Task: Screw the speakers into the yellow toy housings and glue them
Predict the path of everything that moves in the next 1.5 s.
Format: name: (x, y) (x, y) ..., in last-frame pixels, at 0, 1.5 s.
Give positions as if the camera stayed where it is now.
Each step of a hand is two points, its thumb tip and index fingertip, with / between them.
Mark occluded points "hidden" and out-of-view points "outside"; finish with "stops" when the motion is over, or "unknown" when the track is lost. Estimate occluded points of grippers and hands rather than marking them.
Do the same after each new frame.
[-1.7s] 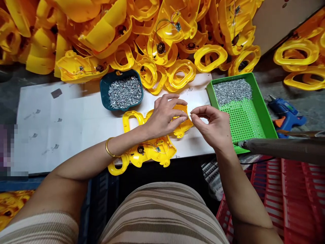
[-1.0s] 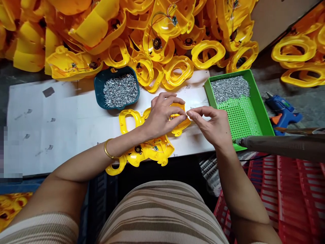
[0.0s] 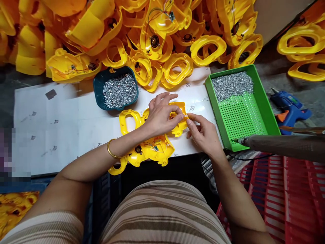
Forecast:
yellow toy housing with loop handle: (155, 121) (195, 99)
left hand: (181, 115)/(180, 117) (241, 111)/(213, 98)
right hand: (186, 120)/(185, 114) (236, 103)/(233, 82)

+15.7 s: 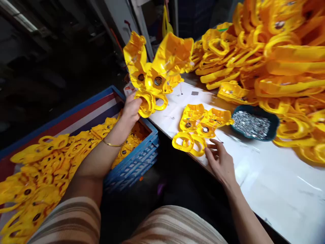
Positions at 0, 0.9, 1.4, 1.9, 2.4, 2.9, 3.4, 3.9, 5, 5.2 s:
yellow toy housing with loop handle: (164, 71) (180, 107) (181, 98) (256, 177) (247, 178) (252, 180) stops
yellow toy housing with loop handle: hidden hidden (193, 102) (281, 204) (305, 228) (305, 228) (324, 235) (324, 235) (297, 223) (291, 222)
bunch of yellow toy housings: (139, 71) (173, 107) stops
small round wired speaker: hidden hidden (190, 105) (265, 196) (291, 221) (292, 223) (313, 235) (314, 235) (285, 221) (280, 219)
small round wired speaker: hidden hidden hidden (254, 180) (246, 179) stops
left hand: (144, 99)/(144, 92) (167, 120)/(170, 113) (173, 127)/(178, 116) (239, 203)/(241, 186) (226, 191)/(224, 175) (284, 224)/(293, 218) (296, 226)/(299, 228) (309, 229)/(295, 224) (267, 215)/(289, 201) (275, 219)/(286, 199)
right hand: (204, 146)/(207, 140) (198, 147)/(201, 138) (226, 181)/(229, 167) (263, 229)/(288, 218) outside (301, 233)/(293, 225) outside outside/(324, 236) (288, 228)/(284, 218) (284, 226)/(280, 219)

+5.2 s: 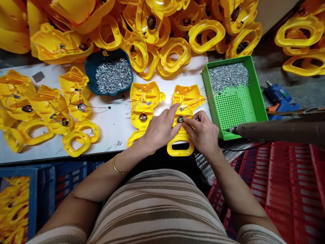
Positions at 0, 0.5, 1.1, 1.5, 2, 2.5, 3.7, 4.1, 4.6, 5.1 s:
yellow toy housing with loop handle: (184, 117) (183, 119) (182, 118) (180, 117) (179, 116) (179, 114) (178, 109) stops
small round wired speaker: (180, 120) (182, 122) (179, 119) (177, 117) (174, 114) stops
left hand: (179, 123)/(178, 104) (184, 113)/(184, 100) (199, 108)/(193, 111) (188, 120)/(186, 121) (177, 149)/(175, 135) (171, 151)/(176, 137) (135, 114)/(135, 107) (139, 117)/(140, 117) (143, 116)/(141, 108) (142, 112)/(143, 114)
right hand: (184, 122)/(183, 118) (184, 125)/(180, 119) (203, 124)/(206, 110) (193, 118)/(190, 112) (186, 127)/(185, 125) (180, 127)/(179, 126) (155, 119)/(157, 118) (147, 114)/(152, 114) (150, 117)/(154, 116) (145, 119)/(144, 113)

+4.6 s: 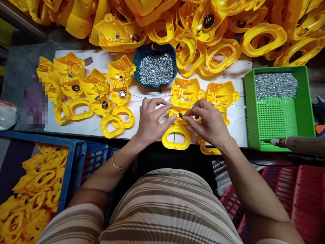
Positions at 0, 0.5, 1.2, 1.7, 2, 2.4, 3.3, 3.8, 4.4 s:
yellow toy housing with loop handle: (182, 110) (182, 110) (181, 111) (180, 113) (178, 118) (179, 119) (182, 120) stops
small round wired speaker: (181, 115) (182, 114) (179, 113) (177, 115) (175, 120) (176, 120) (181, 118) stops
left hand: (176, 115)/(174, 107) (180, 112)/(178, 113) (172, 117)/(170, 93) (173, 122)/(172, 97) (173, 124)/(172, 102) (173, 123)/(175, 103) (165, 93)/(168, 94) (188, 108)/(191, 108) (185, 101)/(187, 104)
right hand: (184, 117)/(186, 117) (184, 119)/(182, 112) (181, 115)/(183, 111) (179, 117)/(182, 114) (177, 123)/(178, 119) (179, 123)/(179, 121) (188, 118)/(184, 113) (197, 109)/(190, 104) (191, 101)/(187, 102)

